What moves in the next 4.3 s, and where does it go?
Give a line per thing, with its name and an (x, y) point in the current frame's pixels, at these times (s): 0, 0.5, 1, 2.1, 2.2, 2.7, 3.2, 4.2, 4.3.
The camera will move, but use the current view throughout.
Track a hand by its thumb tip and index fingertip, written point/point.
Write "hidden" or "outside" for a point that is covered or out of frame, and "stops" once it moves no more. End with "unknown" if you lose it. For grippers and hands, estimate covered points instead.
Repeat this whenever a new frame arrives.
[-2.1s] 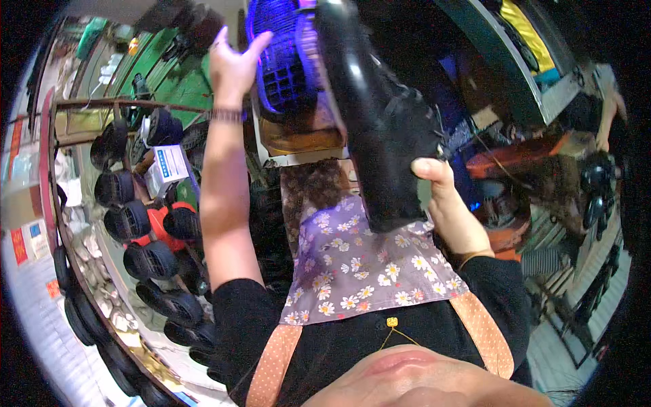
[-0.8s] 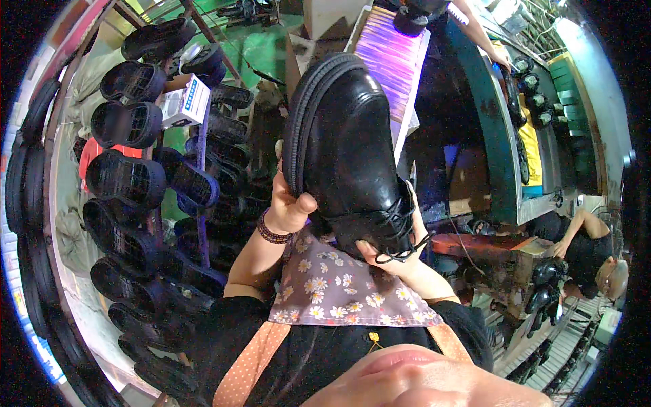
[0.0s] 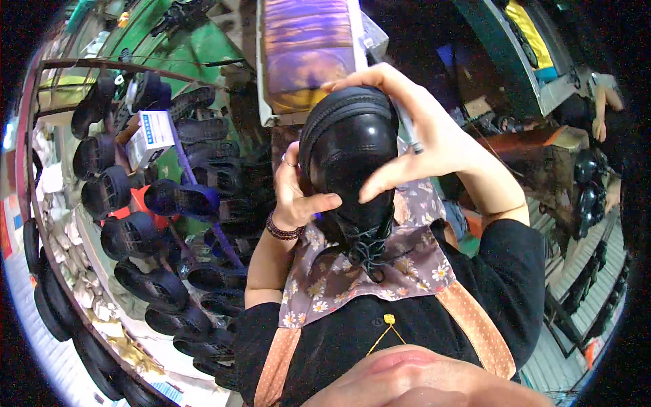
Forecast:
black lace-up leather shoe: (356, 168) (401, 157) (387, 160) (314, 18) (306, 5) (299, 15) (305, 8) stops
black rubber sole: (341, 100) (382, 114) (344, 167) (334, 97) (325, 61) (322, 56) (330, 46) stops
marking pen: (410, 132) hidden hidden hidden hidden (351, 50) (380, 23) (379, 56) (384, 58)
left hand: (340, 200)/(319, 133) (285, 151)/(340, 146) (367, 201)/(335, 159) (300, 78)/(314, 81) (298, 22)/(319, 47) (244, 68)/(230, 62) (236, 79)/(227, 73) (227, 104)/(239, 89) (234, 106)/(248, 92)
right hand: (367, 184)/(347, 79) (473, 94)/(468, 75) (454, 157)/(439, 151) outside outside (313, 80)/(333, 16) (398, 24)/(376, 10) (378, 43)/(361, 39) (382, 45)/(364, 41)

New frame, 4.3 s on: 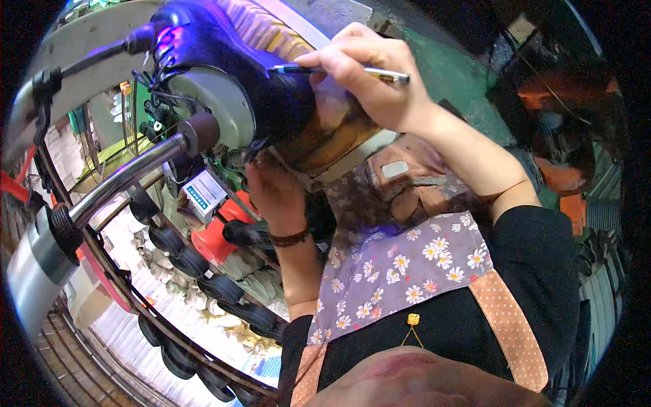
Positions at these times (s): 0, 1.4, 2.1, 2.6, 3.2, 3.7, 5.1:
black lace-up leather shoe: (229, 76) (229, 76) (229, 76) (212, 88) (195, 63) (260, 24) (380, 20)
black rubber sole: (287, 86) (287, 86) (287, 86) (259, 96) (253, 69) (242, 104) (206, 97)
marking pen: (341, 72) (328, 62) (305, 68) (286, 74) (157, 119) (351, 0) (483, 34)
left hand: (250, 157)/(258, 134) (247, 175)/(263, 143) (329, 197)/(211, 171) (288, 124)/(246, 122) (294, 125)/(253, 106) (302, 106)/(235, 114) (311, 171)/(235, 175)
right hand: (325, 65)/(311, 62) (318, 52)/(303, 57) outside (233, 99)/(236, 76) (186, 160)/(178, 144) (308, 26)/outside (492, 78)/(462, 12)

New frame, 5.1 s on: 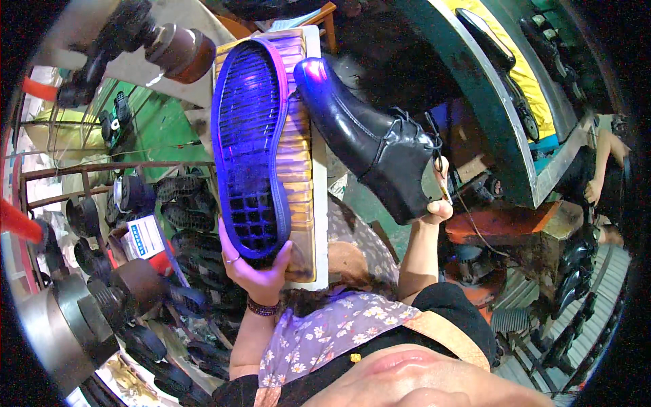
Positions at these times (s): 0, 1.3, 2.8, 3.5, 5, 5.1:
black rubber sole: (250, 148) (232, 135) (257, 127) (239, 125) (278, 209) (282, 207)
marking pen: (441, 178) hidden (356, 256) (383, 261) (382, 239) (383, 236)
black lace-up leather shoe: hidden (579, 228) (300, 234) (330, 232) (320, 235) (323, 234)
left hand: (292, 241)/(221, 220) (251, 201)/(191, 191) (260, 217)/(288, 190) (217, 101)/(230, 92) (253, 196)/(290, 178) (257, 195)/(294, 178)
right hand: (436, 207)/(434, 159) (558, 219)/(570, 213) (320, 286)/(326, 211) (342, 278)/(350, 227) (370, 239)/(339, 226) (371, 236)/(340, 225)

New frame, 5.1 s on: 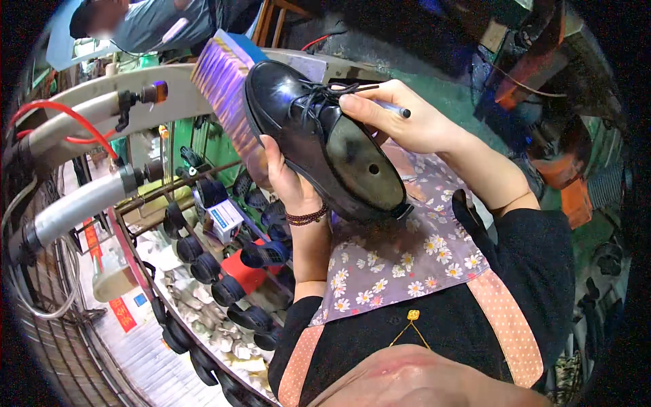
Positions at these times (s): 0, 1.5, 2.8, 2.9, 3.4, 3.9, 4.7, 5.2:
black rubber sole: (256, 127) (238, 138) (366, 106) (370, 97) (380, 85) (405, 126) (385, 118) (380, 100)
marking pen: (376, 103) (394, 109) (415, 86) (421, 81) (434, 71) hidden hidden hidden
black lace-up leather shoe: (325, 137) (311, 136) (392, 167) (396, 157) (403, 121) (422, 119) (427, 96) (393, 124)
left hand: (257, 137)/(282, 107) (279, 177)/(259, 142) (393, 176)/(371, 136) (396, 169)/(376, 131) (392, 136)/(392, 110) (378, 138)/(399, 135) (405, 118)/(390, 103) (363, 161)/(340, 123)
right hand: (341, 102)/(332, 118) (389, 201)/(384, 114) (410, 157)/(379, 85) (412, 144)/(384, 83) (413, 100)/(400, 71) (465, 96)/(463, 97) (483, 95)/(472, 98) (469, 103)/(463, 91)

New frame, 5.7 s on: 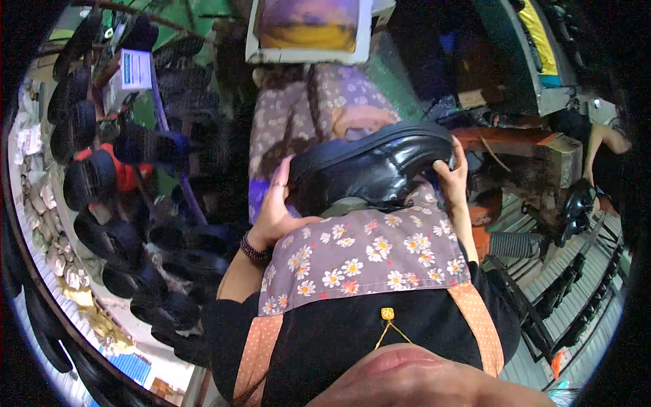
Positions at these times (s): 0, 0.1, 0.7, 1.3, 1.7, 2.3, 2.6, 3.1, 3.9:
black rubber sole: (361, 144) (359, 140) outside outside outside stops
marking pen: hidden hidden hidden (344, 4) outside outside outside (375, 18) outside
black lace-up leather shoe: (371, 173) (373, 170) outside outside stops
left hand: (323, 225)/(290, 157) (322, 225)/(290, 153) outside/(280, 19) (223, 28)/(220, 17) (202, 30)/(210, 19) (173, 62)/(184, 59) (152, 64)/(174, 51) (196, 57)/(225, 45) (290, 89)/(176, 36)
right hand: (433, 162)/(445, 134) (433, 157)/(446, 128) outside (297, 29)/outside outside outside outside (369, 5)/(358, 1) outside

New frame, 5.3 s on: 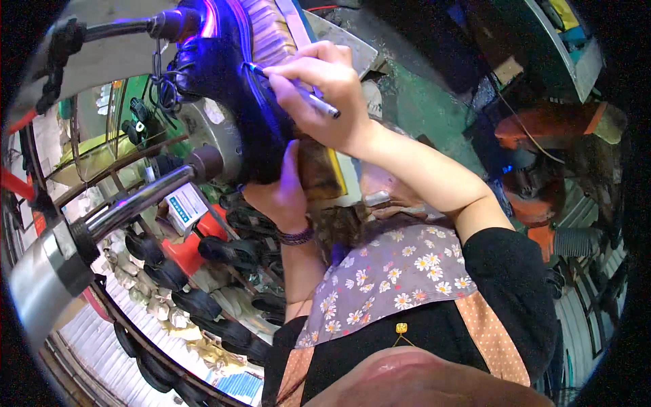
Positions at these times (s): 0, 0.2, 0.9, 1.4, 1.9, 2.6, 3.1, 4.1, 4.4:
black rubber sole: (273, 102) (241, 50) (233, 40) (236, 63) (235, 70) (223, 104) (228, 96) (219, 47) (219, 47)
marking pen: (295, 92) (238, 123) (241, 102) hidden hidden (552, 54) (550, 48) (574, 89) (582, 106)
black lace-up leather shoe: (226, 92) (207, 79) (200, 60) (522, 2) hidden hidden hidden hidden hidden
left hand: (291, 141)/(265, 138) (287, 152)/(248, 144) (241, 145)/(230, 127) (285, 137)/(208, 145) (289, 144)/(212, 148) (284, 167)/(229, 168) (285, 157)/(233, 156) (302, 180)/(302, 183) (325, 176)/(327, 181)
right hand: (275, 90)/(276, 79) (230, 190)/(221, 119) (209, 168)/(230, 109) (566, 36)/(559, 28) unknown

